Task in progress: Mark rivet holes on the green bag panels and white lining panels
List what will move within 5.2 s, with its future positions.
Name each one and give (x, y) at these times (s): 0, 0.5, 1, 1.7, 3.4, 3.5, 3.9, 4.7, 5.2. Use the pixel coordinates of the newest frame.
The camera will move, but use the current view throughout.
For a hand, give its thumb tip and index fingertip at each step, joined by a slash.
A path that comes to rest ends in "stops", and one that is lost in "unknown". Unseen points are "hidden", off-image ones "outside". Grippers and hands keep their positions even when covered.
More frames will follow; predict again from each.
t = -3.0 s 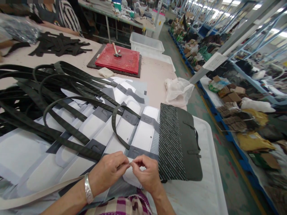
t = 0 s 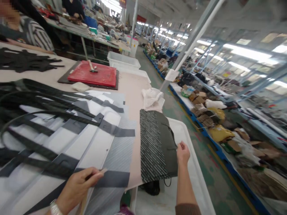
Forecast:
green bag panel with white lining: (108, 149) (108, 149) (108, 149) (108, 149) hidden (161, 146) stops
long tape strip with tan backing: hidden outside outside outside hidden (81, 164) (81, 168) (77, 174) (77, 171)
right hand: (177, 141)/(177, 140) (102, 176)/(97, 176) (106, 162)/(104, 164) (107, 150)/(106, 151) unknown

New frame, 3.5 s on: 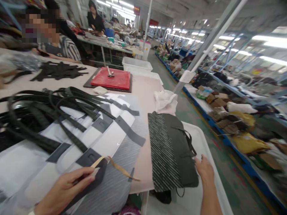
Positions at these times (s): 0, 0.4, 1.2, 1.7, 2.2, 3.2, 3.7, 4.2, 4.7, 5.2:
green bag panel with white lining: (117, 145) (117, 145) (117, 145) (117, 145) (117, 145) (117, 145) (117, 145) (117, 145) (111, 142) (113, 148)
long tape strip with tan backing: (101, 160) (100, 163) (97, 169) (97, 166) (96, 167) (98, 159) (99, 153) (99, 155) (81, 182) hidden
left hand: (94, 177)/(96, 175) (93, 182)/(97, 172) (91, 180)/(90, 188) (91, 181)/(90, 188) (91, 182)/(89, 189) (87, 182)/(87, 187) (84, 184)/(89, 178) (83, 185)/(91, 180) (71, 204)/(70, 211) unknown
right hand: (194, 152)/(195, 153) (116, 169)/(113, 161) (117, 150)/(116, 153) (114, 143)/(115, 145) (120, 143)/(120, 146) (117, 146)/(122, 144) (124, 145)/(128, 143) (115, 145)/(119, 144) (79, 152)/(85, 145) (121, 126)/(118, 125)

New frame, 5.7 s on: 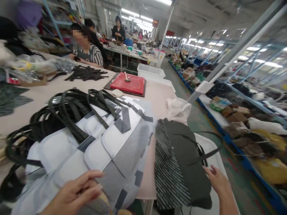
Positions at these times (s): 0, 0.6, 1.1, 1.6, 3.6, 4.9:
green bag panel with white lining: (182, 164) (177, 158) (177, 158) (177, 158) hidden hidden
green bag panel with white lining: (128, 137) (128, 137) (128, 137) (128, 137) (177, 163) (169, 150)
long tape strip with tan backing: hidden (103, 181) (103, 173) (111, 151) (107, 158) (105, 155)
right hand: (206, 163)/(207, 164) (110, 182)/(106, 177) (112, 166)/(108, 169) (139, 121)/(139, 124) (203, 161)/(204, 164) (136, 129)/(136, 132)

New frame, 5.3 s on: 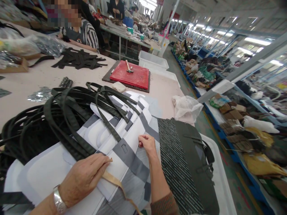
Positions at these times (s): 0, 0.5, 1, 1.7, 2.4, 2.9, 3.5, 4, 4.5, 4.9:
green bag panel with white lining: (135, 146) (135, 146) (135, 146) (135, 146) (140, 147) (191, 165) (186, 162) stops
long tape strip with tan backing: (112, 179) (113, 180) (111, 180) (113, 180) (104, 189) (109, 175) (135, 201) (121, 210) (117, 199) (125, 174)
left hand: (107, 165)/(110, 162) (106, 164)/(109, 161) (106, 163)/(109, 161) (107, 164)/(110, 161) (99, 167)/(102, 167) (97, 161)/(94, 161) (132, 214)/(112, 214) (122, 200)/(108, 199) (122, 172)/(119, 180) (124, 148)/(127, 152)
right hand: (139, 135)/(139, 138) (147, 140)/(148, 138) (141, 138)/(145, 136) (139, 138)/(140, 142) (116, 136)/(117, 134) (243, 157)/(231, 148) (183, 185)/(180, 177) (127, 196)/(122, 202) (130, 160)/(129, 163) (149, 121)/(148, 123)

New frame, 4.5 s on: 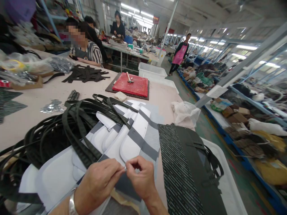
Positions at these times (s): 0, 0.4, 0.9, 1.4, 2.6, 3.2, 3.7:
green bag panel with white lining: (141, 137) (141, 137) (141, 137) (141, 137) (193, 177) stops
long tape strip with tan backing: (119, 196) (127, 177) (123, 172) (125, 174) (142, 195) (133, 188) (131, 198)
left hand: (123, 172)/(121, 180) (125, 153)/(128, 156) (124, 152)/(126, 156) (124, 154)/(126, 157) (134, 182)/(121, 183) (136, 191)/(123, 193) (122, 171)/(119, 179)
right hand: (131, 163)/(129, 165) (149, 127)/(148, 129) (144, 127)/(144, 128) (148, 128)/(149, 129) (231, 169)/(228, 171) (136, 185)/(131, 186) (134, 156)/(134, 158)

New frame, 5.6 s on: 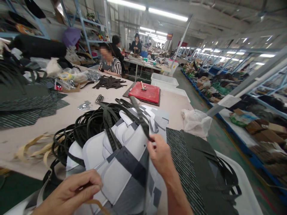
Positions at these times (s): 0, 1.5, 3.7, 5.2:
green bag panel with white lining: (152, 167) (194, 172) hidden hidden
green bag panel with white lining: (130, 158) (130, 158) (202, 184) (190, 177)
long tape strip with tan backing: (95, 203) (141, 185) hidden (116, 191)
left hand: (99, 185)/(96, 198) (135, 171)/(132, 180) unknown
right hand: (150, 142)/(148, 142) (142, 167)/(140, 169) (242, 180)/(239, 181) (142, 152)/(142, 154)

